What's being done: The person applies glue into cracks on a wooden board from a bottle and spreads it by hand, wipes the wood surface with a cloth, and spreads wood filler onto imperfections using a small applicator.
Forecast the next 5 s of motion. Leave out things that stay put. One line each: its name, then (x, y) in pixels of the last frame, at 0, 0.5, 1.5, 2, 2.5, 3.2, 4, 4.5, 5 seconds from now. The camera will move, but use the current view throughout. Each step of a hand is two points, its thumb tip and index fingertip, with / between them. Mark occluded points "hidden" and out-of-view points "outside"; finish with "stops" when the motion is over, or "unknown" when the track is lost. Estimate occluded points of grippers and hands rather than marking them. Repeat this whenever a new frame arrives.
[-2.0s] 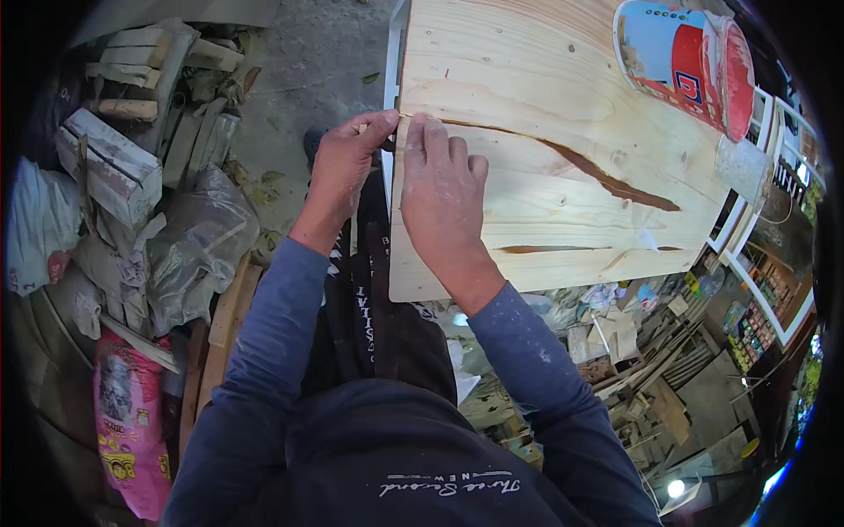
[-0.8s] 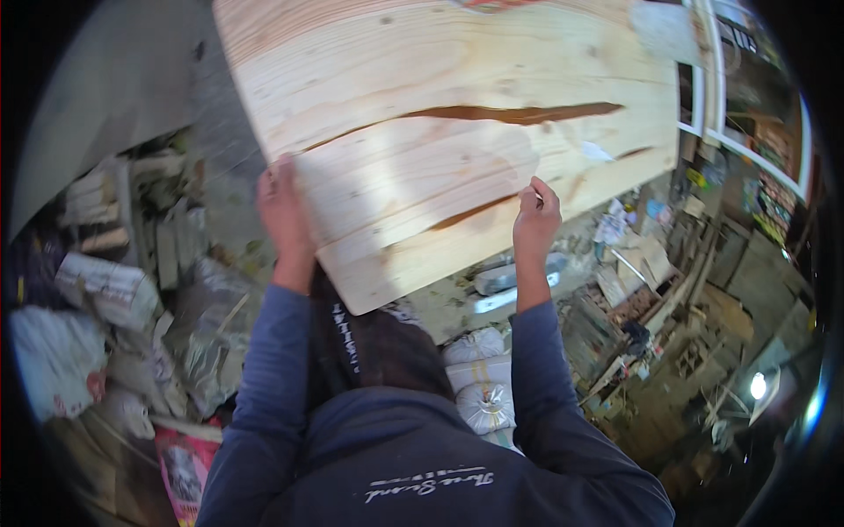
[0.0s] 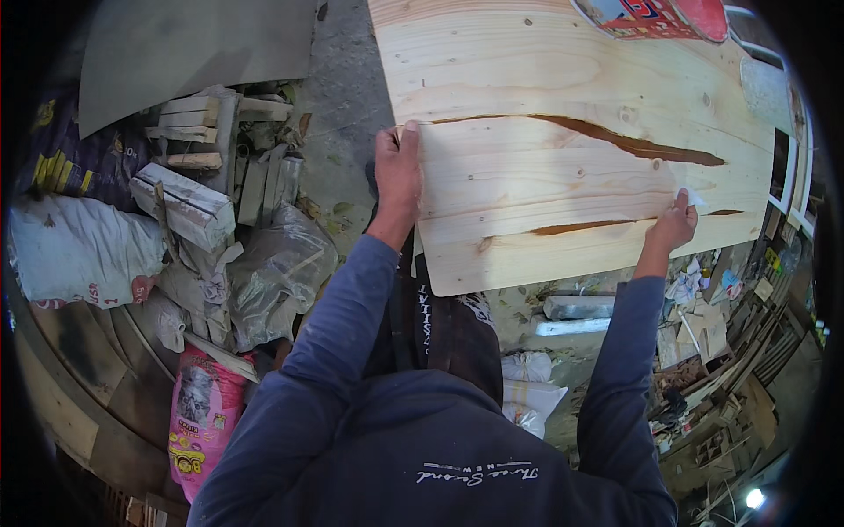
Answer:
small white glue bottle: (691, 199) (432, 162) (401, 151) (428, 154) (439, 154) (425, 140) (404, 115) (417, 121) (417, 115)
small wooden applicator stick: (400, 133) (388, 173) (327, 236) (329, 230) (325, 229) (328, 227) stops
left hand: (409, 123)/(409, 133) (394, 168)/(397, 160) (338, 235)/(337, 238) (338, 235)/(338, 233) (325, 234)/(330, 230) (330, 232)/(335, 229) stops
right hand: (684, 191)/(682, 192) (444, 172)/(455, 159) (425, 160)/(440, 155) (443, 160)/(458, 157) (450, 161)/(464, 160) (443, 152)/(458, 150) (430, 129)/(443, 120) (447, 131)/(462, 122) (445, 126)/(462, 119)

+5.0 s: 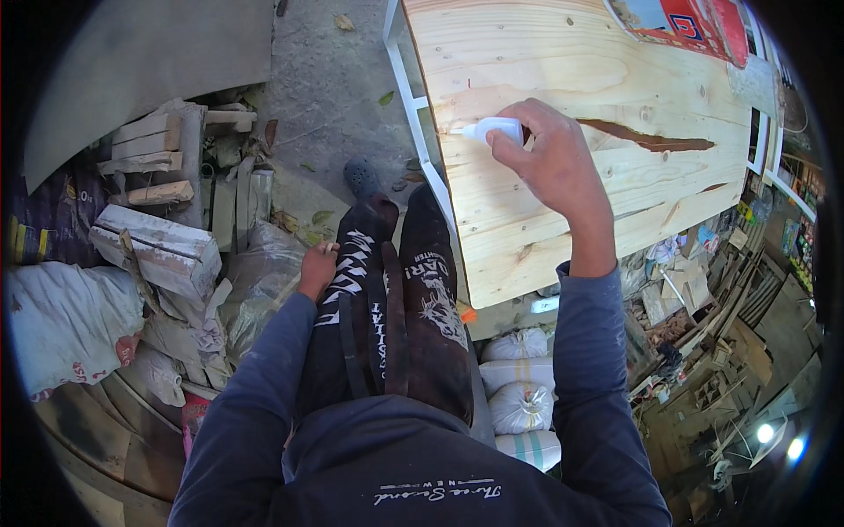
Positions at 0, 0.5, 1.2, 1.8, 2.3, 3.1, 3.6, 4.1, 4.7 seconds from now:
small white glue bottle: (494, 130) (605, 199) (660, 198) stops
small wooden applicator stick: (327, 246) (319, 188) outside outside outside outside stops
left hand: (333, 253)/(335, 248) (331, 184)/(330, 184) outside outside/(371, 3) outside outside outside outside outside
right hand: (500, 138)/(510, 127) (591, 206)/(592, 195) (640, 221)/(644, 220) outside (693, 33)/(678, 30) outside (377, 10)/outside outside (354, 3)/outside

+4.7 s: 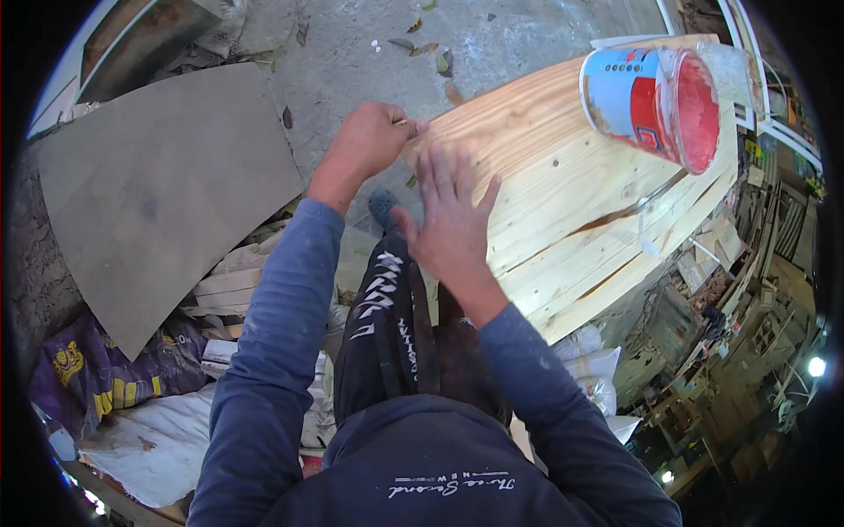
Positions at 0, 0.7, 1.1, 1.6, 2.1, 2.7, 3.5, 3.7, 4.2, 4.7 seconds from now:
small white glue bottle: (649, 246) (649, 246) (649, 246) (635, 233) (627, 230) (495, 161) (480, 165) (484, 172) (450, 199) (451, 199)
small wooden applicator stick: (401, 123) (282, 177) hidden hidden hidden hidden hidden hidden hidden hidden
left hand: (422, 124)/(402, 131) (296, 171)/(293, 172) (338, 247)/(333, 240) (367, 314)/(365, 318) (363, 316)/(366, 313) (359, 375)/(365, 370) (374, 470)/(380, 459) (362, 477)/(367, 468) (343, 503)/(349, 496) (343, 503)/(347, 499)
right hand: (396, 211)/(426, 157) (338, 351)/(344, 343) (568, 298)/(570, 290) (627, 232)/(630, 229) (622, 224)/(623, 222) (502, 156)/(502, 145) (487, 159)/(486, 148) (483, 165)/(479, 151) (451, 186)/(459, 174) (448, 185)/(459, 174)

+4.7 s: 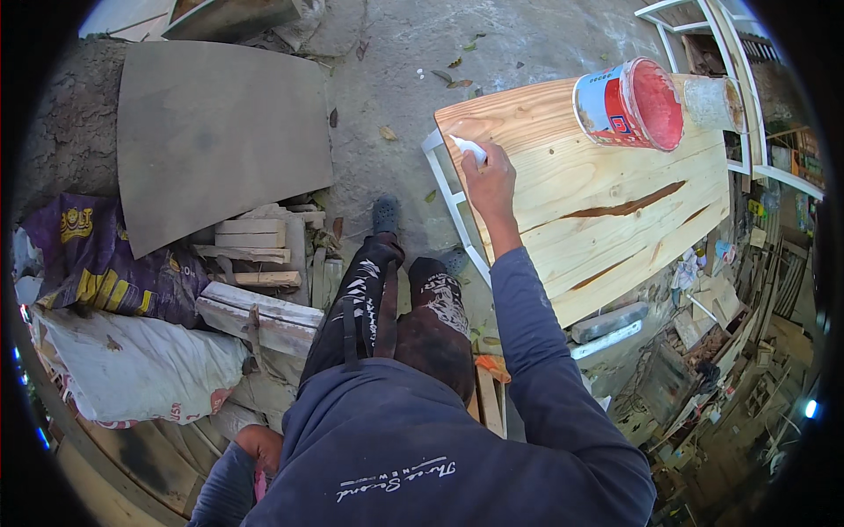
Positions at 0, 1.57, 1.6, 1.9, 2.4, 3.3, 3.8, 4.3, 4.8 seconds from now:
small white glue bottle: (471, 149) (505, 131) (518, 132) (601, 226) (575, 271) (499, 231) (515, 221) (591, 280) (591, 298)
left hand: (300, 471)/(306, 471) (283, 451)/(288, 458) (282, 449)/(286, 457) (274, 338)/(270, 343) (491, 187)/(493, 174) (355, 226)/(352, 228) (356, 236)/(353, 238) (376, 242)/(371, 240) (451, 313)/(444, 304)
right hand: (469, 153)/(478, 147) (502, 138)/(509, 134) (514, 140)/(519, 138) (593, 229)/(595, 227) (566, 276)/(568, 272) (492, 237)/(502, 230) (508, 228)/(518, 222) (583, 281)/(583, 280) (587, 296)/(591, 297)

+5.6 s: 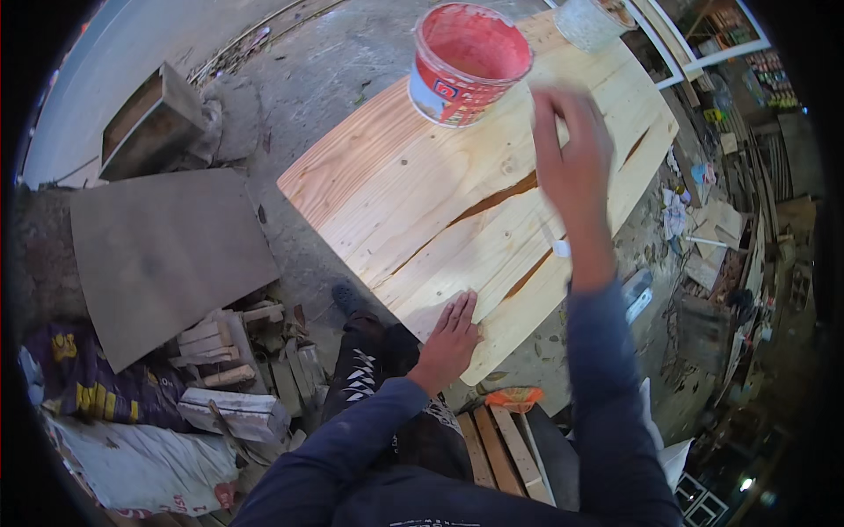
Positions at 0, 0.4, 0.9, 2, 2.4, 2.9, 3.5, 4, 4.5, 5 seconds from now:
left hand: (480, 343)/(470, 331) (467, 381)/(460, 366) (465, 386)/(462, 378) (427, 345)/(436, 342) (433, 346)/(446, 338) (431, 344)/(444, 339) (425, 354)/(434, 346) stops
right hand: (543, 108)/(542, 98) (448, 54)/(454, 47) (485, 113)/(489, 127) (465, 325)/(468, 283) (454, 353)/(451, 309) (455, 354)/(441, 314) (454, 359)/(427, 325) (457, 364)/(436, 329) (454, 347)/(435, 300) (481, 355)/(453, 320)

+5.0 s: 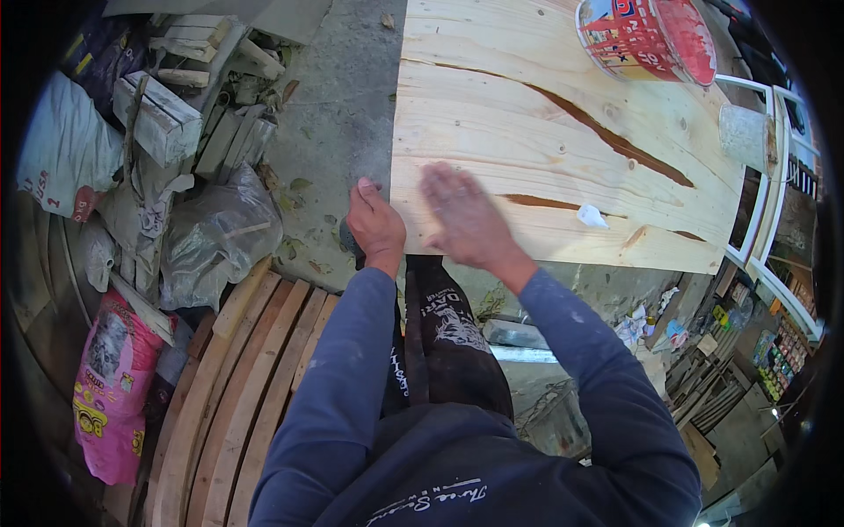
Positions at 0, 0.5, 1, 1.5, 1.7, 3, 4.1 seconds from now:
small white glue bottle: (591, 216) (591, 216) (591, 216) (591, 216) (591, 216) (463, 167) (435, 157)
right hand: (422, 226)/(431, 163) (406, 179)/(411, 112) (432, 231)/(419, 180) (414, 181)/(424, 126) (446, 165)/(472, 116) (464, 182)/(474, 167) (437, 169)/(446, 155)

